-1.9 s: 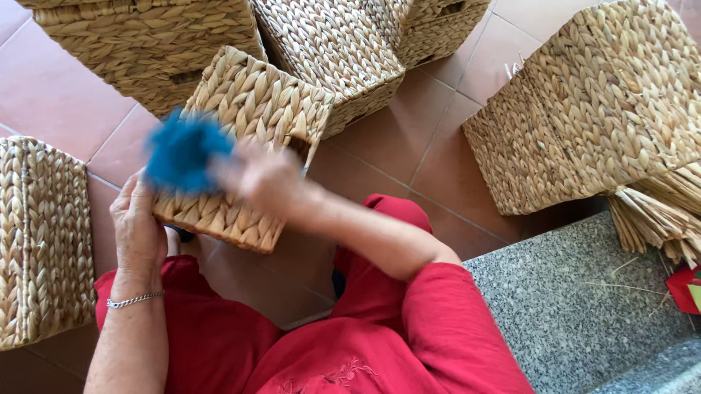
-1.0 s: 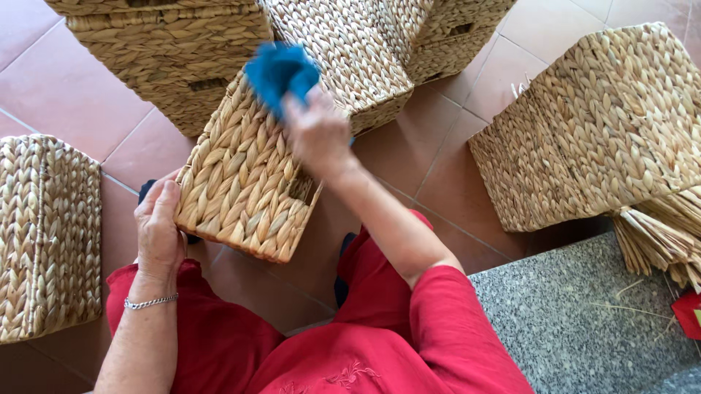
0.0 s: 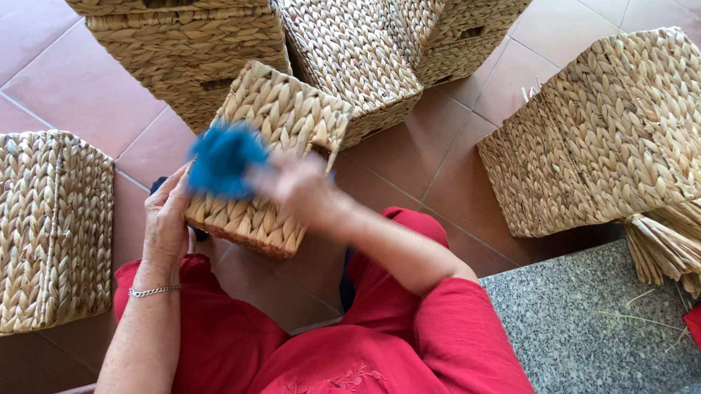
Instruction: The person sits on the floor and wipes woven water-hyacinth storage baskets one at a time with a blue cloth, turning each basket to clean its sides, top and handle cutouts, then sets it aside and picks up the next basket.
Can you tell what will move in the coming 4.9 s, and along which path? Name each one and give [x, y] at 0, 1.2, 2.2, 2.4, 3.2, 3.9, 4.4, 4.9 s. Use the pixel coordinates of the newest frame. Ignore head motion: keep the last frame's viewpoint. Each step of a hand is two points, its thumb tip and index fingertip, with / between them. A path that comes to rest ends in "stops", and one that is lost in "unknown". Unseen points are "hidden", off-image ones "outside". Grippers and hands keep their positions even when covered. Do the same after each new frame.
woven water-hyacinth basket: [272, 153] [197, 256] [279, 217] [294, 208] [297, 202] [295, 193] [299, 199] [292, 205]
blue cloth: [227, 160] [342, 165] [348, 120] [241, 210] [219, 298] [221, 286] [269, 179] [328, 114]
left hand: [187, 182]/[197, 166] [73, 209]/[96, 244] [177, 255]/[200, 246] [186, 250]/[201, 247] [191, 250]/[205, 247] [197, 242]/[210, 239] [194, 236]/[213, 234] [201, 234]/[214, 231]
right hand: [273, 184]/[249, 174] [342, 167]/[344, 168] [345, 149]/[349, 140] [272, 239]/[264, 223] [263, 306]/[245, 301] [266, 290]/[244, 284] [296, 213]/[277, 204] [331, 141]/[326, 131]

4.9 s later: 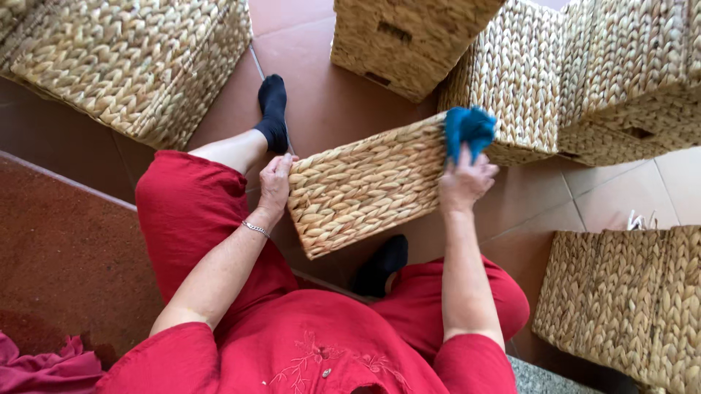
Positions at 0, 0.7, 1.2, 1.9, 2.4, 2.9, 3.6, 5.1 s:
woven water-hyacinth basket: [372, 184] [369, 182] [381, 182] [370, 193] [376, 181] [369, 186] [364, 184] [366, 201]
blue cloth: [468, 131] [468, 131] [405, 132] [444, 130] [303, 196] [347, 169] [484, 124] [304, 235]
left hand: [286, 156]/[296, 160] [282, 155]/[293, 157] [278, 158]/[288, 160] [273, 160]/[285, 163] [277, 168]/[280, 165] [273, 164]/[280, 163] [261, 156]/[286, 166] [277, 219]/[295, 215]
right hand: [451, 156]/[455, 145] [445, 162]/[448, 147] [417, 168]/[408, 147] [439, 163]/[436, 144] [340, 222]/[328, 207] [366, 207]/[364, 196] [477, 142]/[486, 132] [337, 263]/[324, 249]

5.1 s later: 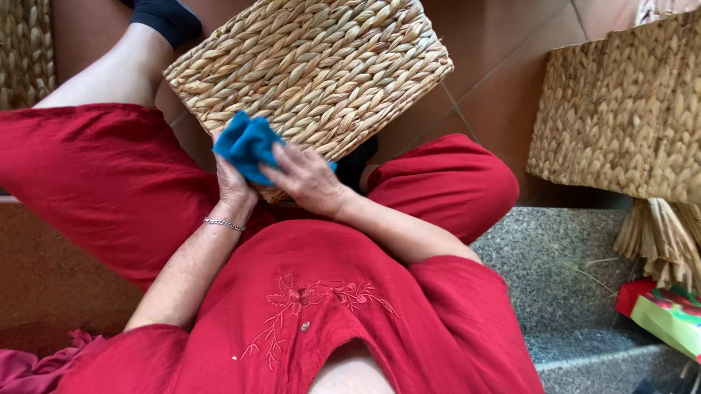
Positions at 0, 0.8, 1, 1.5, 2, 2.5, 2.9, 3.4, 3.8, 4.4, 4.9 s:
woven water-hyacinth basket: [312, 77] [320, 99] [312, 96] [310, 105] [311, 89] [313, 89] [320, 82] [321, 77] [309, 84] [304, 85] [300, 75]
blue cloth: [249, 146] [246, 52] [270, 65] [326, 94] [251, 151] [326, 17] [267, 12] [253, 144] [454, 21] [409, 5] [438, 4]
left hand: [215, 136]/[238, 123] [215, 143]/[239, 128] [215, 140]/[240, 126] [212, 138]/[232, 125] [206, 132]/[242, 121] [214, 133]/[236, 119] [217, 134]/[243, 123] [214, 131]/[247, 119] [211, 132]/[237, 121] [189, 92]/[198, 83] [184, 87]/[154, 67]
right hand: [301, 163]/[279, 154] [305, 72]/[287, 66] unknown

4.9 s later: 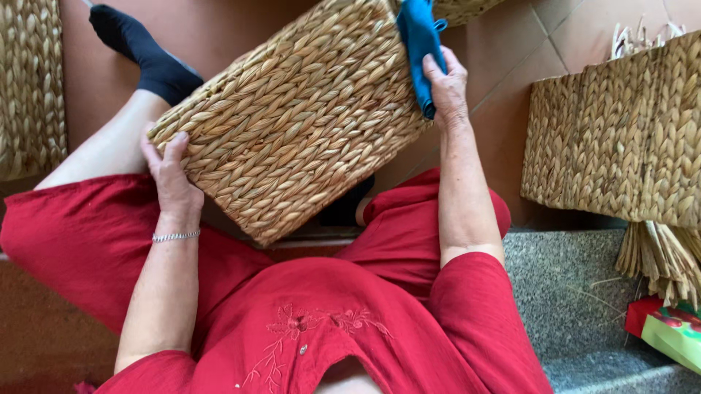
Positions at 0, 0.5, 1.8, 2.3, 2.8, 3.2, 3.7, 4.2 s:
woven water-hyacinth basket: [294, 120] [317, 128] [324, 139] [330, 130] [341, 123] [330, 134] [337, 125] [337, 122]
blue cloth: [421, 49] [468, 43] [439, 46] [304, 151] [262, 175] [452, 39] [275, 155] [248, 166]
left hand: [183, 139]/[155, 121] [279, 227]/[224, 206] [281, 236]/[250, 208] [266, 227]/[245, 197] [231, 118]/[232, 125] [234, 119]/[227, 136] [232, 124]/[233, 134] [230, 118]/[227, 132]
right hand: [426, 56]/[426, 46] [461, 54]/[467, 39] [428, 92]/[428, 68] [341, 186]/[322, 174] [307, 204]/[290, 195] [429, 86]/[438, 66] [317, 185]/[298, 173] [289, 193]/[270, 179]

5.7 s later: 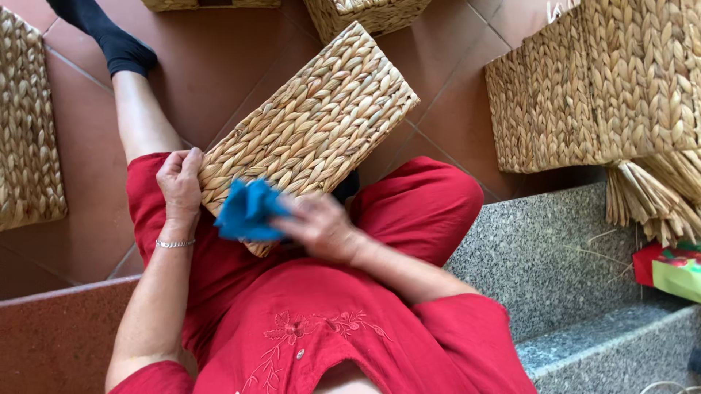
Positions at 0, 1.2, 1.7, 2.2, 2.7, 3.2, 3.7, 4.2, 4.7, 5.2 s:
woven water-hyacinth basket: [307, 131] [320, 125] [307, 94] [259, 143] [270, 90] [270, 83] [266, 98] [268, 92] [268, 85] [269, 74]
blue cloth: [251, 211] [459, 71] [345, 116] [287, 74] [217, 102] [221, 132] outside outside [185, 93] [213, 176]
left hand: [196, 150]/[201, 155] [186, 163]/[201, 151] [174, 128]/[204, 125] [166, 132]/[176, 128] [178, 115]/[196, 108] [170, 108]/[200, 115] [186, 123]/[207, 119] [189, 119]/[209, 116] [177, 122]/[196, 109] [177, 115]/[201, 127]
right hand: [299, 217]/[278, 211] [460, 93]/[463, 83] [367, 166]/[373, 144] [322, 120]/[319, 103] [276, 134]/[251, 113] [273, 169]/[250, 143] [311, 43]/[296, 1] [330, 13]/outside [260, 124]/[230, 107] [271, 193]/[244, 173]

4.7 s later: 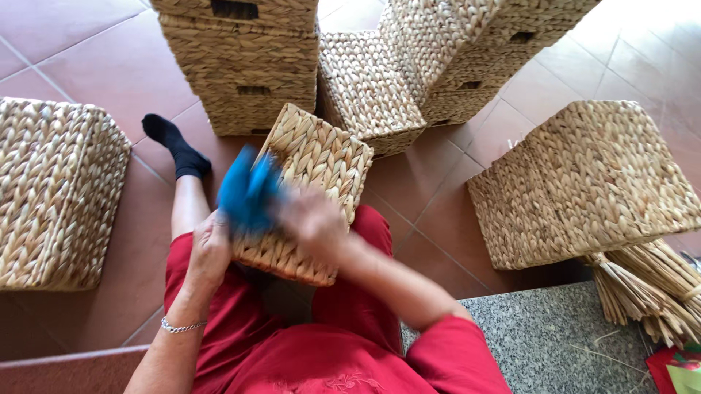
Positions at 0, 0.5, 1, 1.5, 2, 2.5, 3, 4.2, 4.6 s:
woven water-hyacinth basket: [301, 192] [303, 184] [296, 194] [294, 185] [284, 170] [144, 214] [30, 248] outside outside
blue cloth: [250, 192] [255, 251] [334, 135] [352, 123] [382, 116] [325, 164] [223, 150] [116, 112] [171, 139]
left hand: [230, 214]/[245, 206] [229, 210]/[244, 220] [232, 208]/[247, 212] [250, 194]/[255, 191] [237, 185]/[252, 192] outside outside [18, 289]/[11, 287] outside
right hand: [296, 215]/[278, 202] [297, 269]/[280, 250] [341, 174]/[337, 154] [359, 156]/[359, 138] [392, 126]/[384, 118] [330, 163]/[324, 162] [228, 113]/[198, 128] [89, 107]/[92, 85] [168, 140]/[168, 128]

